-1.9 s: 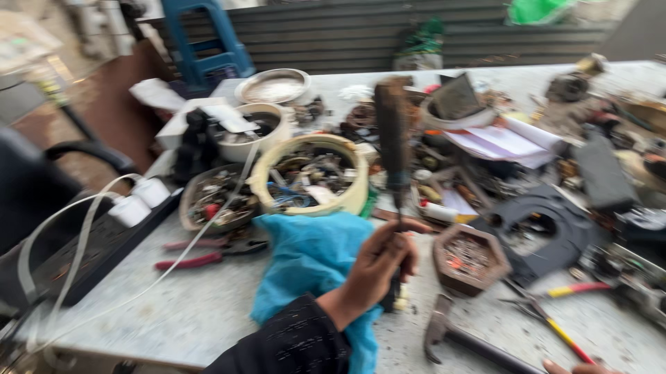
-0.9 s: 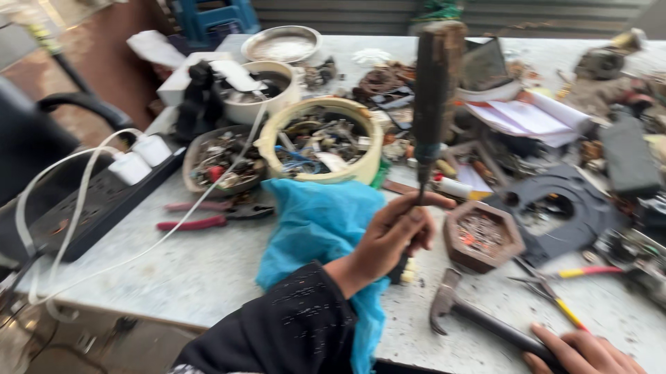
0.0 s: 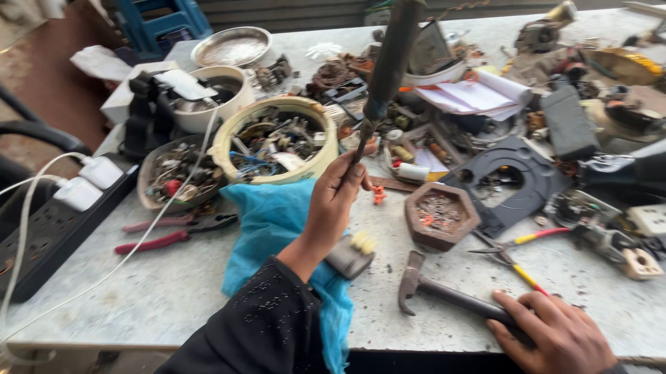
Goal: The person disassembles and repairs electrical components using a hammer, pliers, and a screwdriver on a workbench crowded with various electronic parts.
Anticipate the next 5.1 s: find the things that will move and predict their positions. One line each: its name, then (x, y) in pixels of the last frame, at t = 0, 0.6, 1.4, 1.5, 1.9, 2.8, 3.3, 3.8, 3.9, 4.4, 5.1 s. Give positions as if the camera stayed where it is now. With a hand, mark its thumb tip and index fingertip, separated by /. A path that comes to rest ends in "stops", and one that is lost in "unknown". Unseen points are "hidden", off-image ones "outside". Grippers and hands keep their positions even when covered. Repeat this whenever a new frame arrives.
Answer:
long screwdriver with dark handle: (375, 107) (409, 158) (392, 163) stops
claw hammer with black handle: (460, 298) (460, 298) (460, 298) (460, 298) (460, 298) (496, 245) outside (600, 210) (433, 238) (530, 268) (468, 295)
black relay box with cream connector: (352, 255) (352, 255) (355, 238) (355, 236) (358, 240) (358, 235) (354, 232) (359, 231) (351, 230) (363, 242) (363, 242)
blue cloth: (273, 229) (273, 229) (273, 229) (273, 229) (273, 229) (273, 229) (273, 229) (273, 229) (273, 229) (273, 229) (331, 257)
left hand: (363, 169)/(374, 149) (367, 208)/(361, 180) (359, 249)/(345, 215) (360, 244)/(345, 215) (369, 261)/(361, 204) (370, 264)/(352, 217) (368, 262)/(348, 219) (369, 259)/(346, 216) (367, 258)/(343, 218) (349, 263)/(323, 213) (339, 259)/(338, 250)
right hand: (490, 327)/(492, 288) (498, 328)/(506, 295) (494, 326)/(500, 290) (494, 326)/(500, 290) (493, 328)/(500, 289) (509, 318)/(510, 256) (599, 277)/(588, 263) (491, 269)/(468, 232) (464, 290)/(441, 239) (539, 342)/(548, 284) (491, 354)/(486, 300)

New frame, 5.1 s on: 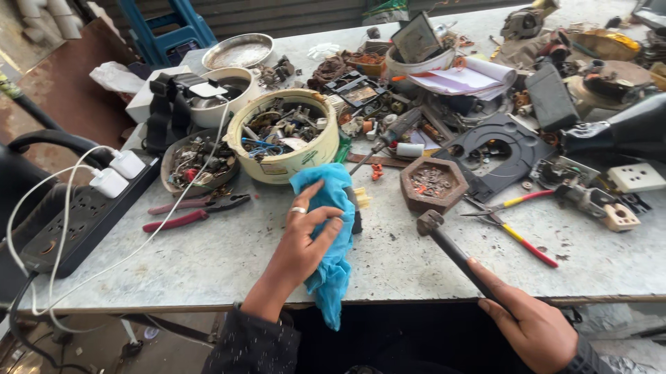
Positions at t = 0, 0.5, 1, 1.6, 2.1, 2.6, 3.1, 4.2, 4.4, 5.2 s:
claw hammer with black handle: (458, 258) (451, 257) (446, 250) (445, 250) (462, 257) (460, 273) stops
pliers with red and pink handles: (209, 207) (209, 207) (209, 207) (204, 204) (187, 214) (371, 271) (353, 255) (353, 243) (353, 245) (341, 250)
blue cloth: (331, 223) (337, 238) (322, 243) (301, 230) stops
left hand: (338, 226)/(337, 219) (358, 232)/(334, 185) (353, 232)/(331, 182) (203, 219)/(194, 201) (179, 241)/(169, 238) (333, 299)/(343, 306) (332, 293)/(343, 290) (334, 275)/(348, 267) (333, 279)/(349, 270) (367, 333)/(323, 242)
right hand: (479, 306)/(473, 259) (477, 312)/(465, 261) (477, 297)/(467, 252) (472, 277)/(465, 243) (532, 296)/(538, 258) (380, 346)/(365, 294) (384, 303)/(371, 277) (381, 280)/(368, 265) (380, 284)/(371, 264) (352, 290)/(343, 298)

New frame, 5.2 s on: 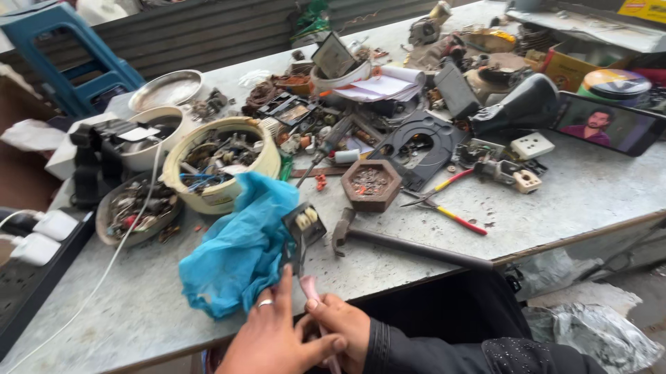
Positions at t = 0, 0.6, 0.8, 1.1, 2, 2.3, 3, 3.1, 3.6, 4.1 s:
pliers with red and pink handles: (296, 264) (310, 278) (277, 270) (236, 265) (271, 281) (282, 281) (285, 275) (283, 272) (305, 271) (304, 271)
black relay box with cream connector: (304, 223) (301, 220) (301, 220) (299, 223) (325, 228) (315, 222) (292, 213) (291, 213) (328, 220) (317, 231)
blue cloth: (239, 249) (253, 250) (244, 253) (240, 256) (183, 250) stops
left hand: (335, 338)/(278, 260) (307, 334)/(275, 260) (268, 301)/(252, 262) (231, 292)/(237, 271) (245, 319)/(228, 255) (260, 315)/(262, 255) (265, 304)/(272, 271) (263, 304)/(272, 271) (282, 296)/(296, 265) (278, 292)/(298, 266)
right hand: (315, 300)/(309, 311) (315, 315)/(302, 320) (315, 312)/(300, 307) (310, 247)/(306, 221) (322, 249)/(325, 207) (341, 268)/(341, 241) (291, 233)/(289, 193) (289, 233)/(285, 200) (320, 230)/(331, 203) (327, 261)/(306, 206)

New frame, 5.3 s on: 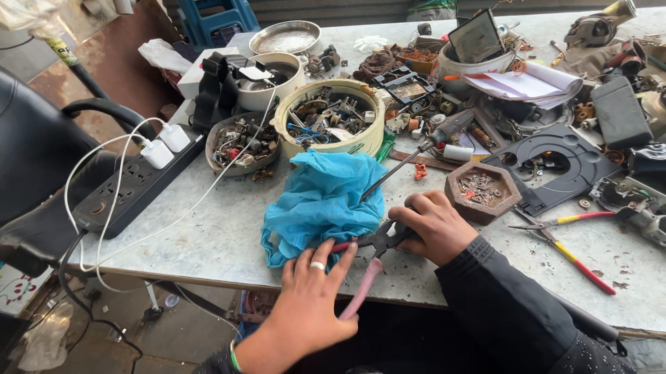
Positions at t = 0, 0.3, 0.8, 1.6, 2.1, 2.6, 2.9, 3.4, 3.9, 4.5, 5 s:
claw hammer with black handle: (578, 315) (578, 315) (578, 315) (493, 299) (555, 255) (554, 244) (574, 243) (581, 248) (593, 256) stops
pliers with red and pink handles: (375, 242) (369, 234) (368, 220) (419, 201) (424, 188) (410, 188) (414, 183) (384, 171) (380, 186) (358, 177) (368, 175)
black relay box with cream connector: (406, 224) (408, 224) (410, 222) (474, 181) (473, 168) (502, 84) (502, 84) (502, 84) (502, 84) (509, 82) (492, 228)
blue cloth: (323, 203) (323, 203) (323, 203) (355, 193) (347, 189) (341, 189) (347, 186) (340, 177) (335, 182) (331, 167) (331, 192)
left hand: (353, 321)/(351, 241) (341, 289)/(333, 216) (334, 264)/(328, 204) (394, 249)/(392, 187) (410, 238)/(397, 181) (401, 224)/(395, 190) (402, 222)/(391, 188) (382, 198)/(359, 180) (360, 197)/(356, 188) (347, 188)/(339, 169) (360, 188)/(359, 176)
right hand: (404, 250)/(390, 215) (404, 245)/(391, 202) (402, 247)/(402, 183) (533, 353)/(531, 312) (599, 326)/(602, 267) (584, 310)/(588, 260) (608, 299)/(617, 247) (631, 273)/(621, 233) (518, 136)/(529, 109) (498, 115)/(520, 81) (474, 268)/(511, 205)

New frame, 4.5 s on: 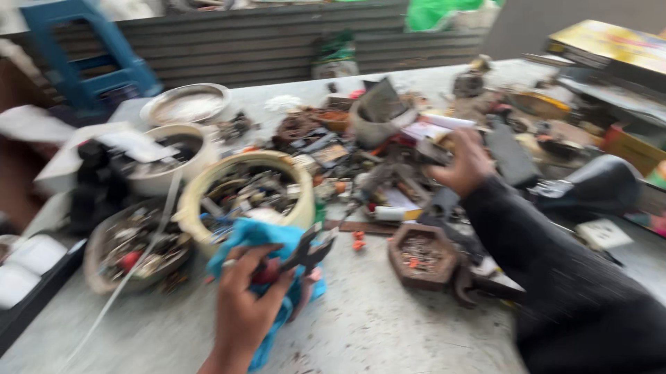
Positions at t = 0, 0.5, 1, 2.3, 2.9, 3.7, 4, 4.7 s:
pliers with red and pink handles: (299, 260) (312, 261) (390, 348) (353, 350) (361, 349) stops
black relay box with cream connector: (437, 152) (487, 363) outside outside outside outside outside outside
blue cloth: (265, 255) (271, 290) (264, 292) stops
left hand: (288, 276)/(276, 254) (305, 280)/(301, 262) (378, 360)/(381, 343) outside/(314, 320) outside outside outside outside
right hand: (423, 170)/(436, 138) (444, 352)/(468, 279) outside/(510, 313) outside/(409, 338) (426, 345)/(424, 300) (434, 355)/(417, 305) (434, 362)/(413, 315) (432, 355)/(411, 307)

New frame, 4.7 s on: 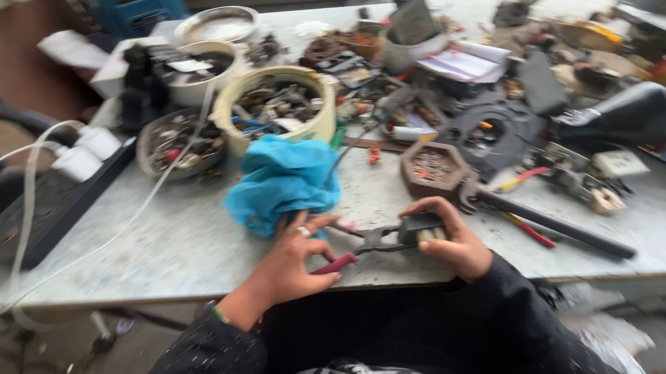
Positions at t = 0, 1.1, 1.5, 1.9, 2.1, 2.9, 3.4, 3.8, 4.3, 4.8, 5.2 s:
pliers with red and pink handles: (362, 241) (360, 234) (357, 232) (352, 220) (354, 214) (379, 227) (372, 195) (372, 187) (378, 209) (378, 214) (379, 215)
black relay box with cream connector: (421, 230) (410, 224) (412, 224) (399, 207) (398, 195) (424, 194) (420, 169) (418, 161) (425, 187) (432, 196) (432, 201)
left hand: (335, 280)/(331, 267) (349, 264)/(323, 201) (346, 263)/(322, 201) (343, 253)/(312, 200) (348, 249)/(317, 200) (365, 264)/(338, 203) (353, 247)/(329, 184) (357, 242)/(331, 180) (347, 262)/(349, 242) (342, 262)/(342, 252) (348, 263)/(342, 195)
right hand: (422, 248)/(410, 212) (406, 241)/(396, 206) (400, 241)/(396, 199) (410, 240)/(446, 193) (402, 230)/(424, 194) (379, 209)/(382, 194) (525, 243)/(539, 209) (494, 231)/(510, 189) (431, 205)/(429, 159) (439, 210)/(432, 166) (437, 217)/(434, 172)

